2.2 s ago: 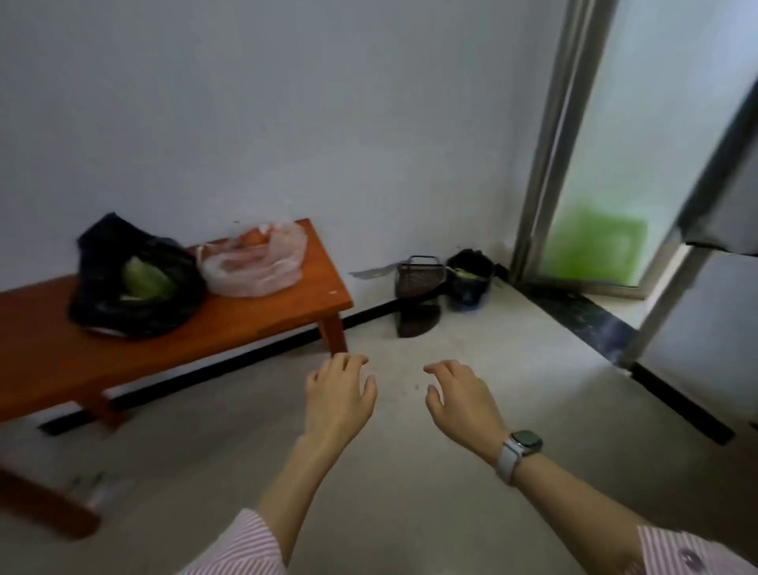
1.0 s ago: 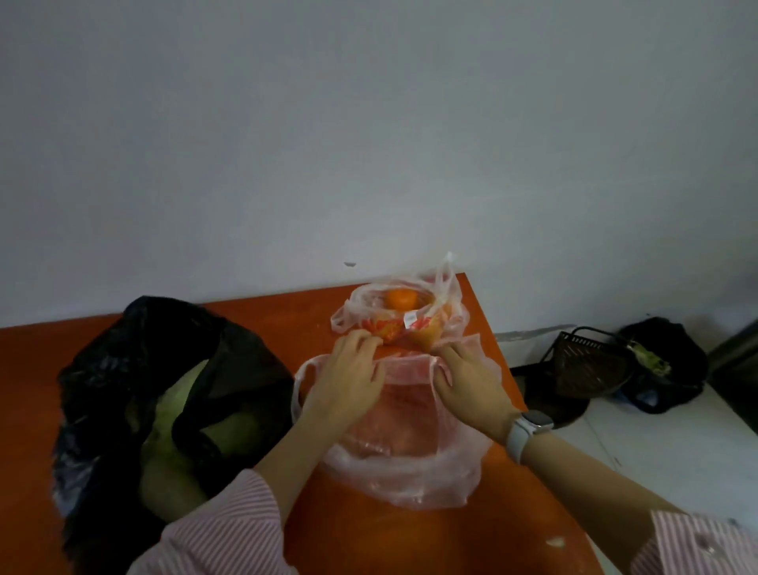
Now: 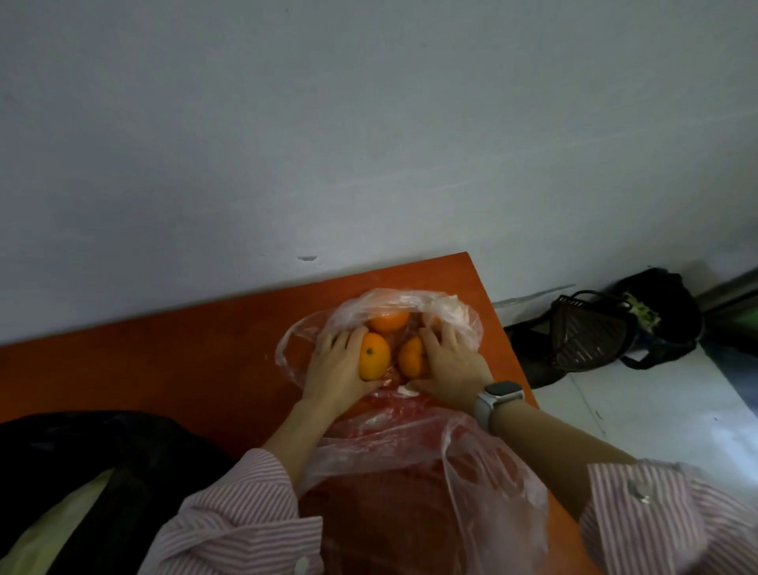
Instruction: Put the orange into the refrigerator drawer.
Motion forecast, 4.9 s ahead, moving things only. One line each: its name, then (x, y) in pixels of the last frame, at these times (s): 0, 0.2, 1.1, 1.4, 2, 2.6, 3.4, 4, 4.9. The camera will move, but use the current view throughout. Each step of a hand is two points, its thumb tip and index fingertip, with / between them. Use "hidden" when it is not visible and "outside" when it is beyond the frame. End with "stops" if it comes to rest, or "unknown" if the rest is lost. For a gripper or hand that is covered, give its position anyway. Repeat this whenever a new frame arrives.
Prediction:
yellowish orange with green stem spot: (373, 356) (363, 354) outside hidden hidden hidden hidden hidden hidden
round orange: (415, 357) (413, 357) (721, 564) outside hidden hidden hidden hidden hidden
left hand: (386, 376)/(364, 320) (381, 374)/(352, 317) outside unknown
right hand: (406, 382)/(419, 325) (407, 382)/(422, 325) outside unknown

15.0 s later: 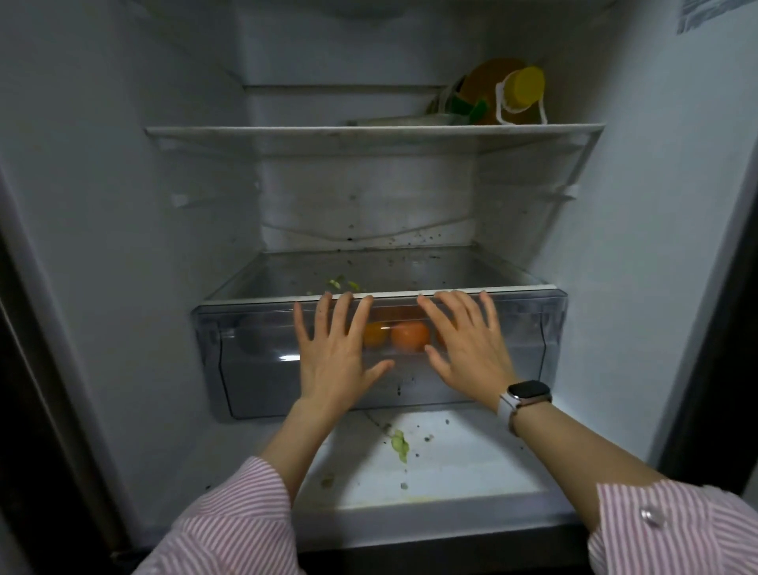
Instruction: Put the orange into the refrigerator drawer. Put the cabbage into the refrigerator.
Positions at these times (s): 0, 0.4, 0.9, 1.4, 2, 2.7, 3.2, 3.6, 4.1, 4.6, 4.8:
left hand: (389, 368)/(360, 302) (371, 390)/(346, 336) outside unknown
right hand: (428, 345)/(425, 298) (425, 385)/(422, 336) outside unknown

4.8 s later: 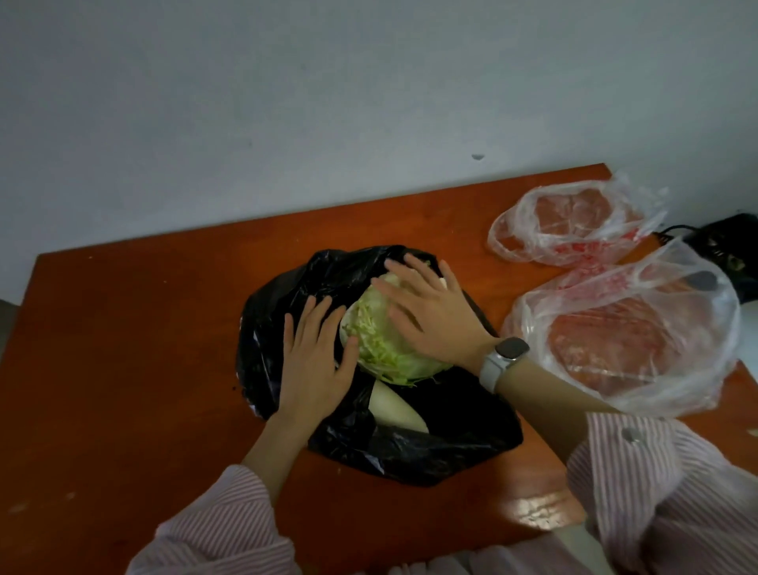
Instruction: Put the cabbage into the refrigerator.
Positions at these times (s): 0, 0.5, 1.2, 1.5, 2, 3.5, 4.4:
green cabbage: (397, 328) (459, 349) (420, 360) (411, 372) (411, 372) (514, 453) outside
black plastic bag: (373, 368) (373, 368) (373, 368) (373, 368) (380, 364) (385, 421) (385, 421)
left hand: (354, 333)/(342, 304) (440, 327)/(433, 289) (423, 298)/(421, 290) (416, 316)/(417, 293) (434, 255)/(438, 261) (529, 479)/(509, 384) outside
right hand: (389, 306)/(374, 281) (499, 348)/(504, 323) (469, 325)/(483, 302) (438, 336)/(455, 294) (472, 273)/(470, 281) (577, 467)/(584, 414) outside

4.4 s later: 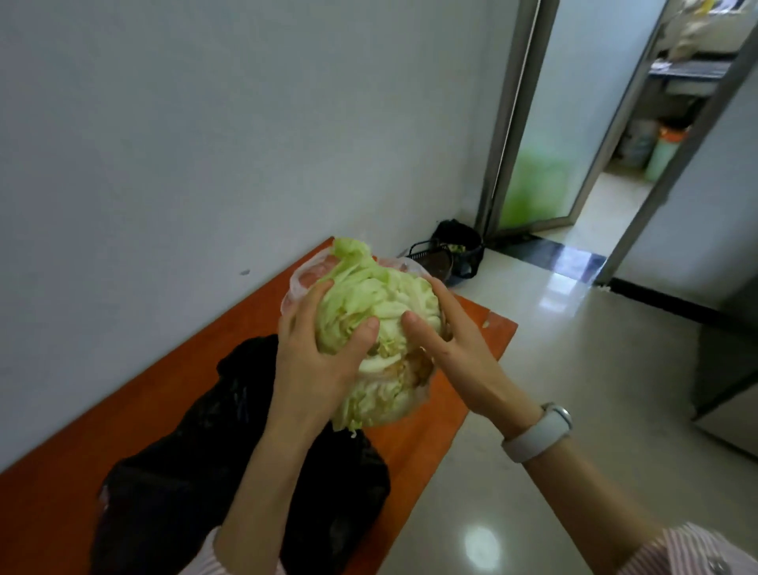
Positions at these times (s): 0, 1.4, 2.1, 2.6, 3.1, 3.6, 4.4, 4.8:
green cabbage: (374, 338) hidden outside outside outside outside outside outside

